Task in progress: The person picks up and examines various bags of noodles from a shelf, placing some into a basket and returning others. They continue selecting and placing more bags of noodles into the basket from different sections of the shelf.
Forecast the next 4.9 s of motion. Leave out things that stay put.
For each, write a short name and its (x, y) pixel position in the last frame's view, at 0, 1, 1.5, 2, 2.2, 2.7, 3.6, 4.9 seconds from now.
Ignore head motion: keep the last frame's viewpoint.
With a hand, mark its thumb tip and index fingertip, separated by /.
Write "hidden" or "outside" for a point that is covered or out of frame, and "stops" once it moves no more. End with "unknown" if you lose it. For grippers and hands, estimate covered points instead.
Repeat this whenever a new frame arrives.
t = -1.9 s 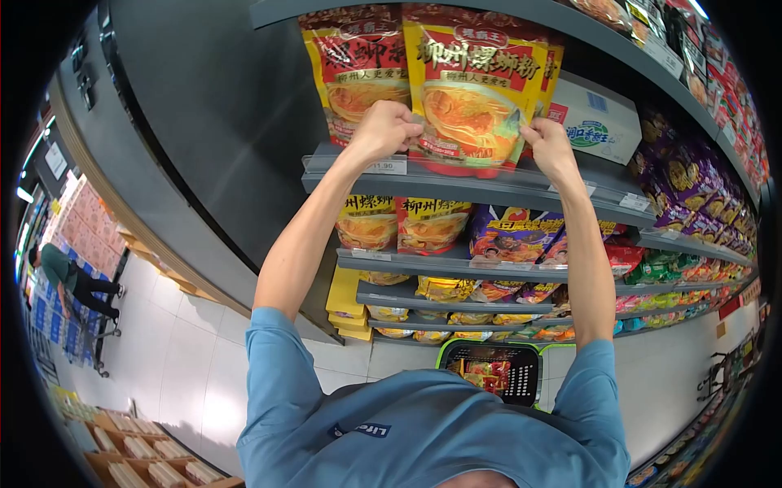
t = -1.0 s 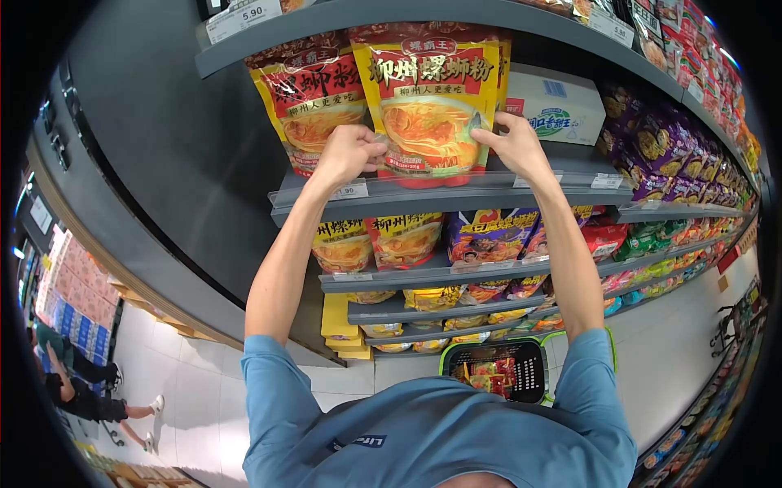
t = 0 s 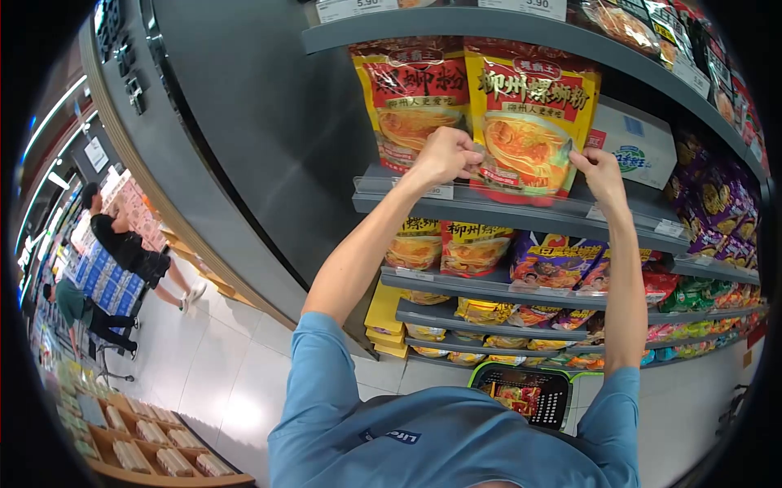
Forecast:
yellow noodle bag with dark red top: (529, 122) (531, 125) (531, 126) (532, 130) (539, 127) (545, 147) stops
left hand: (477, 157)/(473, 160) (481, 158)/(477, 161) (486, 158)/(482, 162) (486, 159)/(481, 154) (487, 157)/(483, 157) (488, 257)/(488, 253) (476, 427)/(471, 424) (457, 423)/(453, 424)
right hand: (573, 155)/(576, 165) (575, 156)/(574, 161) (579, 156)/(578, 155) (602, 183)/(603, 177) (586, 172)/(592, 163) (568, 327)/(570, 323) (546, 464)/(541, 465) (518, 410)/(523, 407)

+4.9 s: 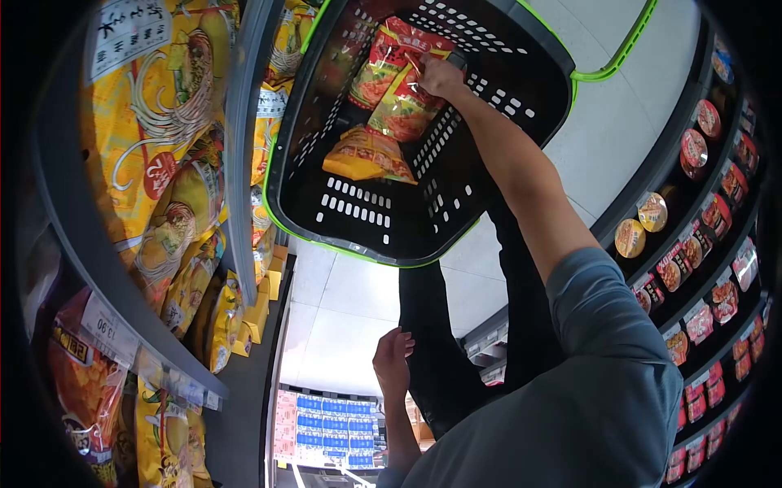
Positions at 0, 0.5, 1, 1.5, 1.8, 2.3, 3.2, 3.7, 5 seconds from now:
red and yellow noodle bag: (409, 100) (417, 107) (469, 357) hidden hidden hidden hidden hidden hidden
left hand: (400, 337)/(401, 330) (405, 333)/(400, 321) (398, 411)/(370, 401) unknown
right hand: (424, 77)/(423, 61) (409, 138)/(404, 128) (457, 476)/(462, 482) unknown

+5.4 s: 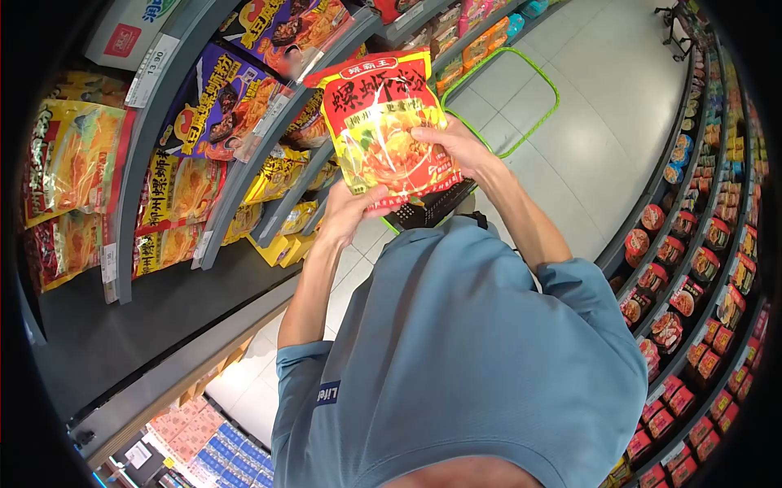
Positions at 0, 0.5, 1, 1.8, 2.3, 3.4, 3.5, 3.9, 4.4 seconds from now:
red and yellow noodle bag: (385, 128) (356, 69) outside (122, 19) (110, 22) (116, 15) (116, 16) (119, 21) (129, 17)
left hand: (387, 187)/(385, 172) (338, 143)/(339, 132) (106, 79)/(109, 62) (117, 57)/(92, 77) (118, 41)/(117, 59) unknown
right hand: (413, 133)/(404, 118) (401, 72)/(387, 57) unknown

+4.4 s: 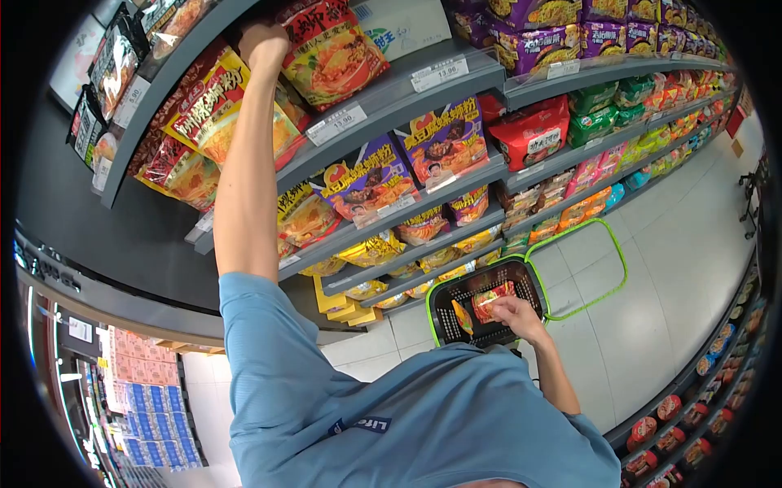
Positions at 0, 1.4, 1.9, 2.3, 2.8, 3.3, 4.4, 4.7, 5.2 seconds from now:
red and yellow noodle bag: (328, 49) hidden hidden hidden hidden (323, 76) hidden hidden hidden
red and yellow noodle bag: (491, 301) (491, 301) (496, 302) (489, 301) (501, 308) (491, 302) (303, 58) (313, 42) (308, 50)
left hand: (268, 31)/(267, 34) (430, 363)/(426, 359) (433, 361)/(419, 356) (438, 356)/(427, 350) (477, 319)/(474, 292) (473, 318)/(481, 294) (277, 64)/(293, 60) (289, 50)/(284, 42) (281, 80)/(258, 83)
right hand: (496, 309)/(494, 305) (506, 318)/(505, 319) (508, 302)/(513, 301) (494, 309)/(494, 307) (507, 312)/(507, 307) (512, 251)/(518, 244) (348, 64)/(349, 63) (356, 37)/(353, 35) (342, 64)/(348, 51)

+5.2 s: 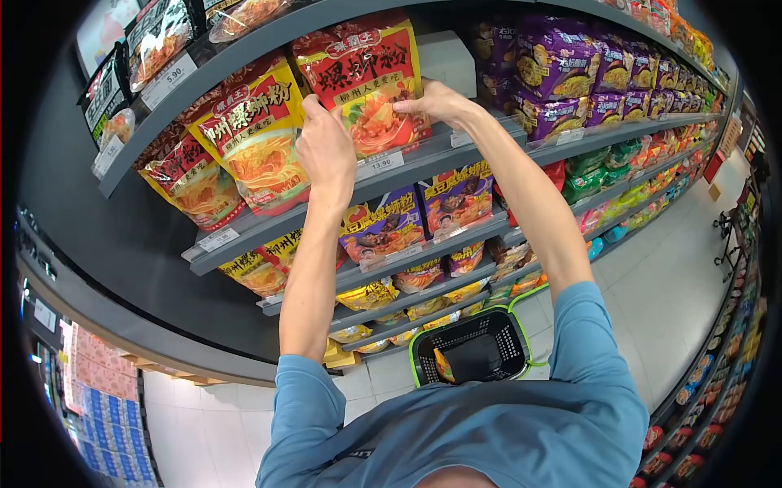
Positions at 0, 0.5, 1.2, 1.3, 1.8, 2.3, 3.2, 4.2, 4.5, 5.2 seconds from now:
red and yellow noodle bag: (364, 85) (359, 87) hidden hidden hidden hidden (351, 95) stops
yellow noodle bag with green top: (444, 365) (444, 365) (444, 365) (444, 365) (444, 364) (459, 363) (461, 293) (487, 222) (480, 118) (458, 61)
left hand: (337, 109)/(312, 106) (344, 121)/(335, 120) (425, 364)/(423, 359) (432, 369)/(430, 365) (440, 363)/(444, 361) (454, 355)/(458, 355) (466, 210)/(470, 220) (443, 278)/(454, 268) (437, 164)/(451, 163) (454, 101)/(423, 83)
right hand: (394, 108)/(395, 95) (398, 115)/(407, 99) (514, 417)/(509, 421) (507, 431)/(505, 433) (494, 443)/(492, 445) (493, 430)/(492, 431) (492, 314)/(482, 295) (525, 249)/(515, 227) (518, 129)/(502, 123) (478, 62)/(471, 57)

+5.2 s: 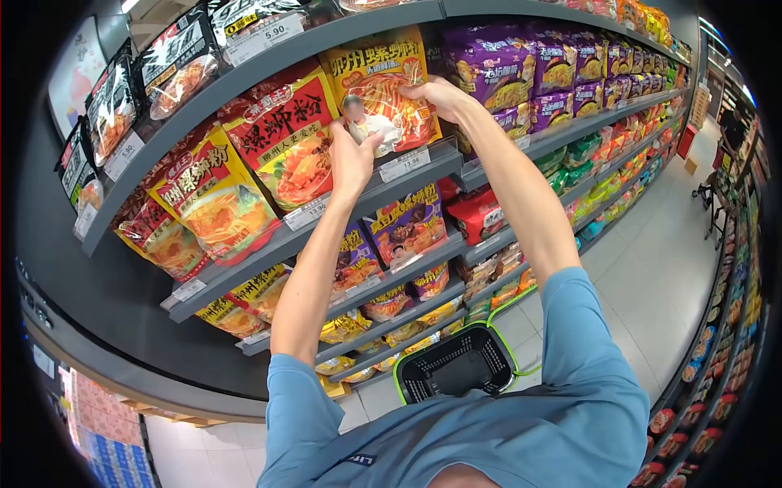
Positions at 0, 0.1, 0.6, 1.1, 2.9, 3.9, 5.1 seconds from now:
yellow noodle bag with green top: (384, 93) (379, 97) (376, 100) (376, 98) (387, 113) stops
left hand: (378, 137)/(348, 123) (378, 143)/(349, 133) (341, 145)/(324, 137) (303, 176)/(272, 170) (378, 461)/(380, 465) outside outside
right hand: (399, 91)/(395, 87) (397, 100)/(395, 92) (410, 113)/(414, 106) (426, 118)/(434, 119) (535, 421)/(534, 421) (522, 439)/(518, 441) unknown

